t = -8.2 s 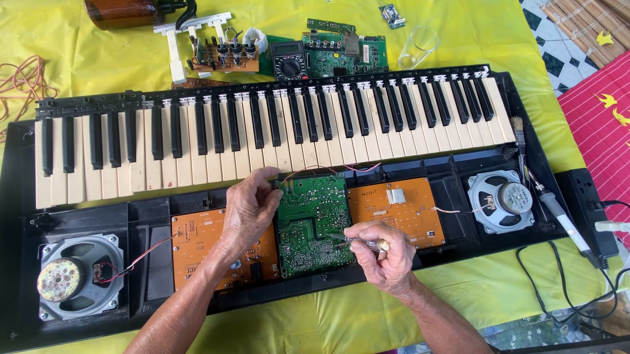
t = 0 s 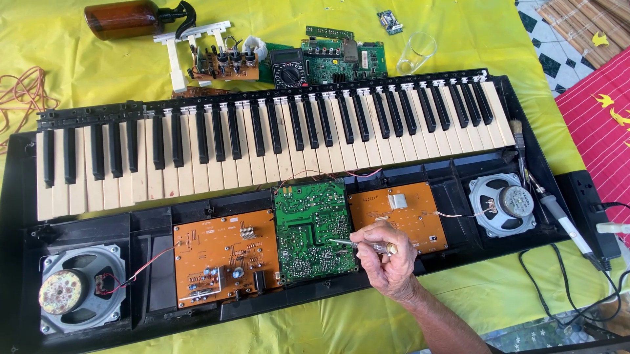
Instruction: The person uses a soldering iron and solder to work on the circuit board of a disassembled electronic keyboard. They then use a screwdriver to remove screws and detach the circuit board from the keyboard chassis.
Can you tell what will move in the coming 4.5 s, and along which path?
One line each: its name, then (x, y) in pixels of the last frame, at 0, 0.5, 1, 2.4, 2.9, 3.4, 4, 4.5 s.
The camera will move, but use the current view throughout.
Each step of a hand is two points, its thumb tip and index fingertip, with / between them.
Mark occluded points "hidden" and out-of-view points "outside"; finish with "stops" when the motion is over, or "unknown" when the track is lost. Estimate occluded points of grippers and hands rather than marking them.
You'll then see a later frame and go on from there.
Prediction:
green and tan power circuit board: (314, 231) (314, 231) (314, 231) (357, 225) (376, 223) (366, 231) (317, 225) (319, 230)
small clear-handled screwdriver: (366, 246) (409, 227) (382, 222) (381, 217) (407, 195) (423, 197) (366, 197) (361, 204)
right hand: (364, 246)/(371, 237) (407, 222)/(415, 218) (376, 221)/(383, 212) (369, 219)/(368, 212) (390, 196)/(391, 189) (398, 206)/(389, 198) (350, 204)/(341, 192) (349, 210)/(348, 195)

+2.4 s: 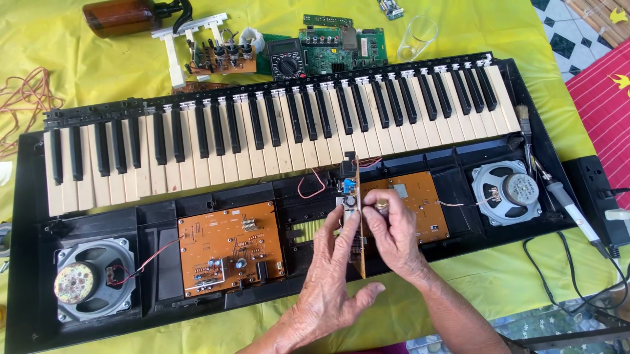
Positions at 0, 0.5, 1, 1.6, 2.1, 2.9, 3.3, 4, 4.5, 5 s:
green and tan power circuit board: (355, 214) (375, 212) (365, 220) (316, 215) stops
small clear-handled screwdriver: (380, 206) (406, 184) (421, 186) (365, 187) (361, 193) (355, 191) (352, 192) (353, 199) (352, 199) (357, 196)
left hand: (383, 284)/(352, 214) (387, 294)/(384, 239) (319, 253)/(299, 208) (295, 235)/(276, 203) (305, 239)/(281, 201) (296, 240)/(278, 197) stops
right hand: (368, 209)/(367, 202) (389, 185)/(391, 178) (397, 195)/(388, 188) (349, 194)/(341, 182) (349, 200)/(348, 185) (349, 198)/(349, 184) (348, 198)/(350, 186) (348, 209)/(352, 183) (351, 206)/(349, 183) (356, 205)/(352, 181)

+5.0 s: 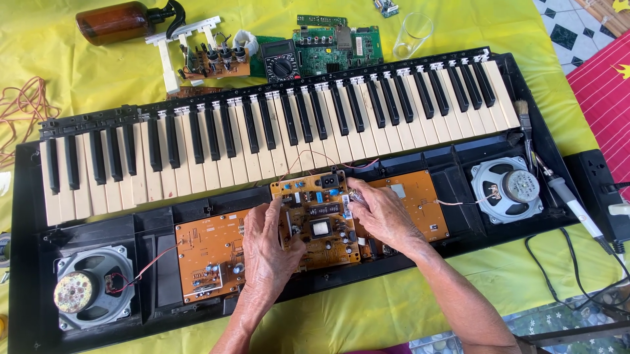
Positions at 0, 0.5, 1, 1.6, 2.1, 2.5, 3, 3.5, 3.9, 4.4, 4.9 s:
small clear-handled screwdriver: (354, 197) (354, 197) (350, 199) (348, 199) (347, 200) (348, 201) (347, 202) (349, 203) (334, 179) (322, 175) (321, 176)
left hand: (291, 242)/(277, 198) (293, 242)/(279, 198) (292, 237)/(278, 196) (296, 237)/(277, 200) (294, 235)/(277, 200) (296, 233)/(276, 200) (303, 245)/(282, 209) stops
right hand: (353, 205)/(350, 182) (351, 205)/(350, 180) (347, 208)/(346, 176) (344, 207)/(344, 179) (343, 208)/(343, 184) (343, 209)/(345, 185) (342, 211)/(344, 184) (344, 215)/(344, 183) (328, 179)/(327, 162) (320, 183)/(314, 169) (323, 185)/(314, 172)

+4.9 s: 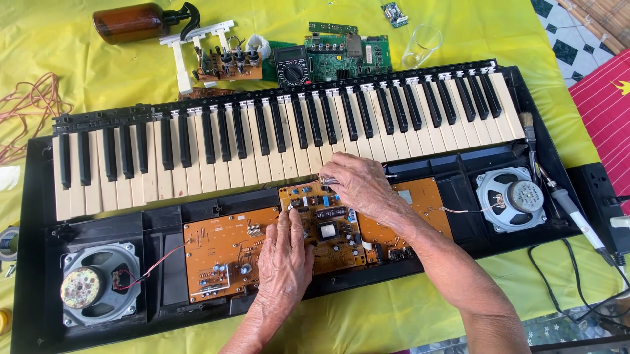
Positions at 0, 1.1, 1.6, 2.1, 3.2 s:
right hand: (330, 188)/(323, 176) (329, 173)/(321, 173) (319, 178)/(322, 181) (332, 174)/(323, 184) (331, 170)/(325, 182)

